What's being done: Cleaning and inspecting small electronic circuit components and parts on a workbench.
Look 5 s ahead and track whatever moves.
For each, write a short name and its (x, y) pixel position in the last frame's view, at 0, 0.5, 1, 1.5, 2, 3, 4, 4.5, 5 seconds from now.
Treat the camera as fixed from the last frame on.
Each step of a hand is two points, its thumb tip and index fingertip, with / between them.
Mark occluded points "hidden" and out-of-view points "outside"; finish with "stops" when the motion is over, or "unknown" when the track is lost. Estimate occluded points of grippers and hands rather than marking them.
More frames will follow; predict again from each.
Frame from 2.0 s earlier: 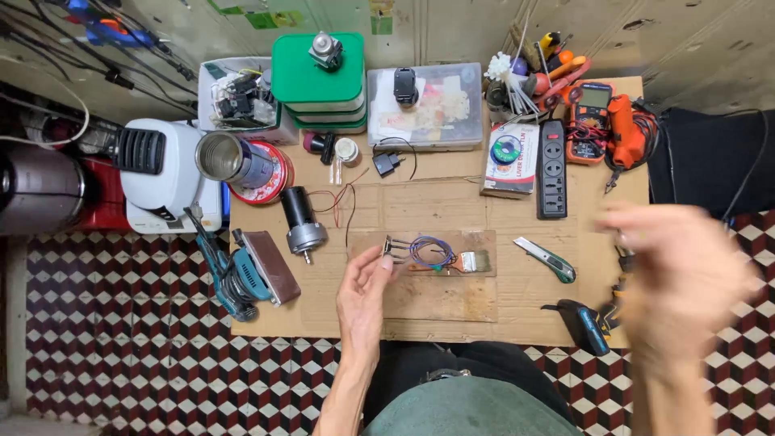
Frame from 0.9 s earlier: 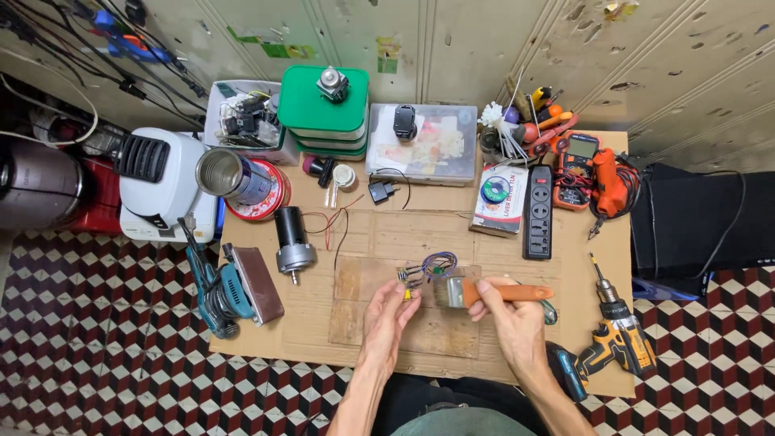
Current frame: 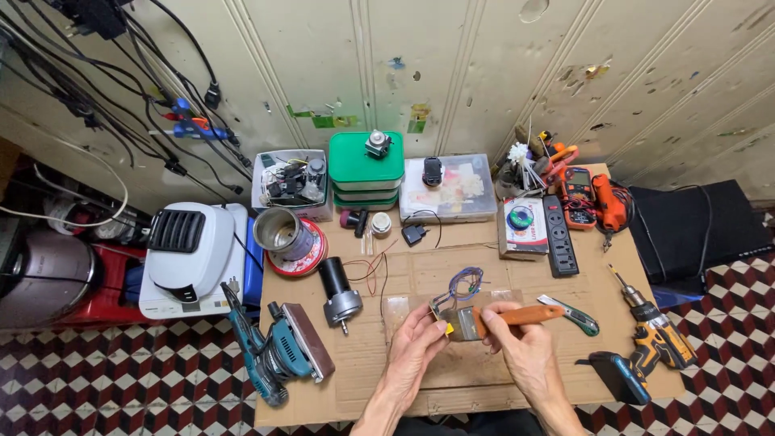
small circuit board with blue wires: (441, 319) (420, 319) (424, 313) stops
paintbrush with orange handle: (496, 319) (482, 335) (483, 332) (485, 350) stops
small metal motor with black cap: (378, 144) (378, 144) (379, 134) (451, 230) (455, 288) (454, 260) (346, 144) (357, 148) (357, 148)
left hand: (441, 326)/(436, 303) (414, 316)/(416, 316) (398, 136)/(367, 116) (427, 204)/(459, 205) (434, 254)/(465, 282) (453, 275)/(454, 234) (359, 144)/(353, 119) (376, 146)/(372, 129) (413, 307)/(411, 293)
right hand: (495, 314)/(489, 311) (476, 321)/(493, 332) (492, 306)/(498, 283) (478, 244)/(487, 203) (467, 305)/(468, 258) (462, 270)/(475, 242) (483, 263)/(490, 250) (487, 280)/(495, 267) (489, 325)/(505, 307)

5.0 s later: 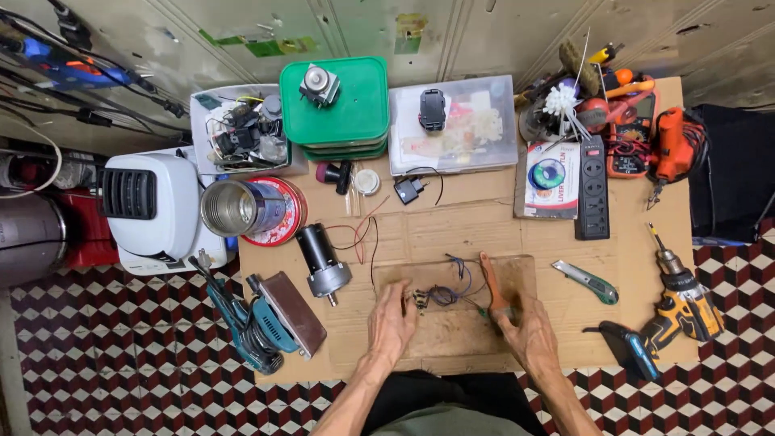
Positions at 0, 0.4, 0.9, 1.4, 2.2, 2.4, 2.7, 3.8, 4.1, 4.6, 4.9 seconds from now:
small circuit board with blue wires: (418, 300) (422, 307) (419, 323) (426, 331) (419, 305) (422, 312) (421, 296) stops
paintbrush with orange handle: (495, 294) (503, 287) (500, 286) (498, 283) (513, 309) (476, 295) (482, 297) (454, 249) stops
left hand: (407, 296)/(406, 278) (425, 329)/(413, 290) (430, 337)/(408, 311) (432, 349)/(412, 315) (411, 318)/(421, 290) (417, 323)/(415, 290) (412, 308)/(412, 293) (203, 208)/(202, 197) (181, 124)/(178, 114) (209, 120)/(212, 124) (213, 123)/(213, 119)
right hand: (497, 313)/(519, 289) (494, 326)/(516, 303) (491, 340)/(498, 325) (496, 320)/(503, 309) (512, 330)/(520, 323) (474, 314)/(483, 305) (477, 308)/(485, 304) (404, 267)/(401, 270) (319, 236)/(323, 248) (303, 210)/(304, 221) (294, 210)/(296, 223)

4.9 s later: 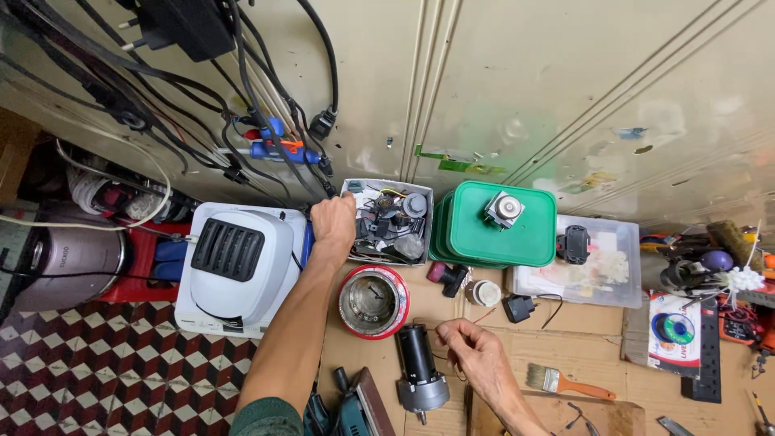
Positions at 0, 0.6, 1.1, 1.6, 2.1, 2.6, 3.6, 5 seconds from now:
white tissue: (357, 197) (357, 195) (420, 265) outside outside outside outside outside
left hand: (343, 207)/(342, 202) (341, 202)/(338, 193) (402, 283)/(398, 280) outside outside outside outside outside
right hand: (445, 330)/(439, 342) (455, 343)/(448, 351) (489, 347)/(474, 350) outside outside outside outside outside

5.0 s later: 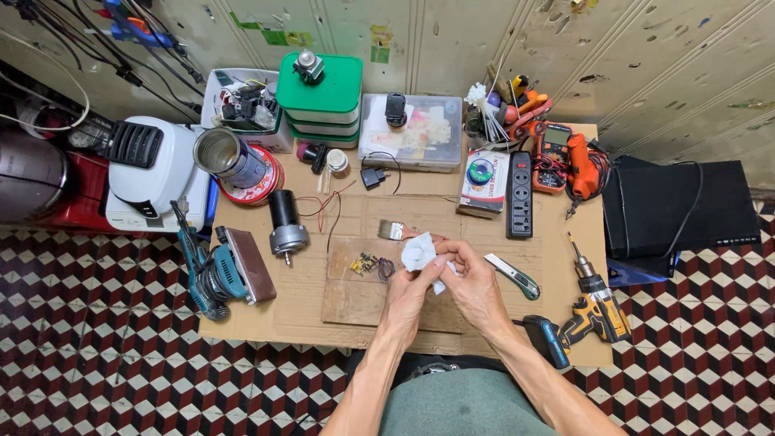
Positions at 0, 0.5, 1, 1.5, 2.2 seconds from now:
white tissue: (423, 257) (412, 250) (404, 224) (404, 219) (443, 219)
small white tissue scrap: hidden hidden (391, 201) (345, 183) (416, 169)
left hand: (438, 261)/(444, 250) (414, 244)/(430, 237) (400, 200)/(413, 206) (349, 183)/(363, 191) (444, 227)/(453, 244)
right hand: (437, 263)/(435, 253) (429, 245)/(415, 255) (401, 205)/(390, 211) (405, 200)/(404, 212) (457, 219)/(451, 224)

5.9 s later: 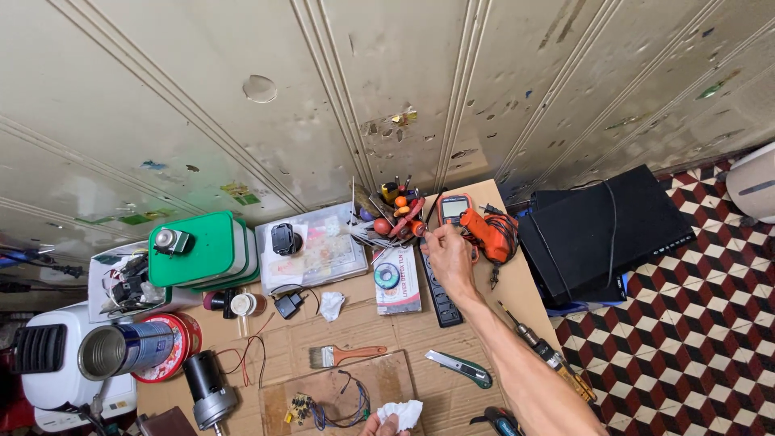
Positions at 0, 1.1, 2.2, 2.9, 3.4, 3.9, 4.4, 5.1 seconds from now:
white tissue: hidden (403, 416) (341, 402) (298, 416) (301, 413) (309, 418) outside outside
steel forceps: hidden (445, 233) (397, 395) outside outside outside outside outside
right hand: (430, 231)/(433, 238) (469, 217)/(469, 222) (454, 415)/(446, 417) outside outside outside outside outside

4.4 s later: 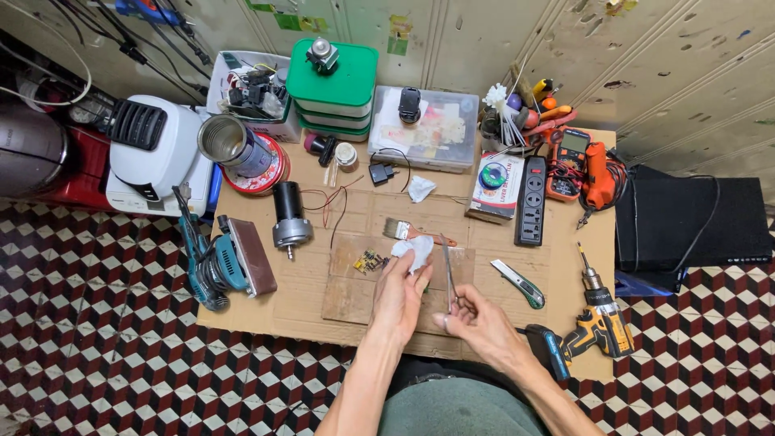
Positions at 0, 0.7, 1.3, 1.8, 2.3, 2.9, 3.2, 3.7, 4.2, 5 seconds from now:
small circuit board with blue wires: (368, 262) (368, 262) (368, 262) (366, 258) (375, 251) (383, 270) (385, 268) (369, 257) (369, 260) (384, 267)
white tissue: (414, 249) (415, 261) (392, 279) (413, 227) (418, 210) (425, 239) (410, 255) (420, 253) (404, 264) (409, 276)
steel forceps: (449, 279) (440, 299) (417, 303) (433, 253) (441, 251) (453, 282) (441, 293) (449, 294) (439, 303) (442, 311)
left hand: (406, 254)/(413, 249) (413, 267)/(417, 262) (389, 291)/(387, 280) (366, 268)/(355, 255) (367, 262)/(363, 250) (379, 278)/(363, 272) (378, 276)/(365, 268) (368, 260)/(366, 250) (364, 258)/(373, 268) (378, 262)/(389, 267)
right hand: (443, 318)/(447, 297) (438, 344)/(449, 336) (425, 336)/(435, 328) (433, 285)/(447, 277) (440, 283)/(448, 269) (454, 326)/(459, 299) (452, 339)/(455, 309) (454, 343)/(453, 317) (451, 344)/(443, 281) (461, 356)/(444, 295)

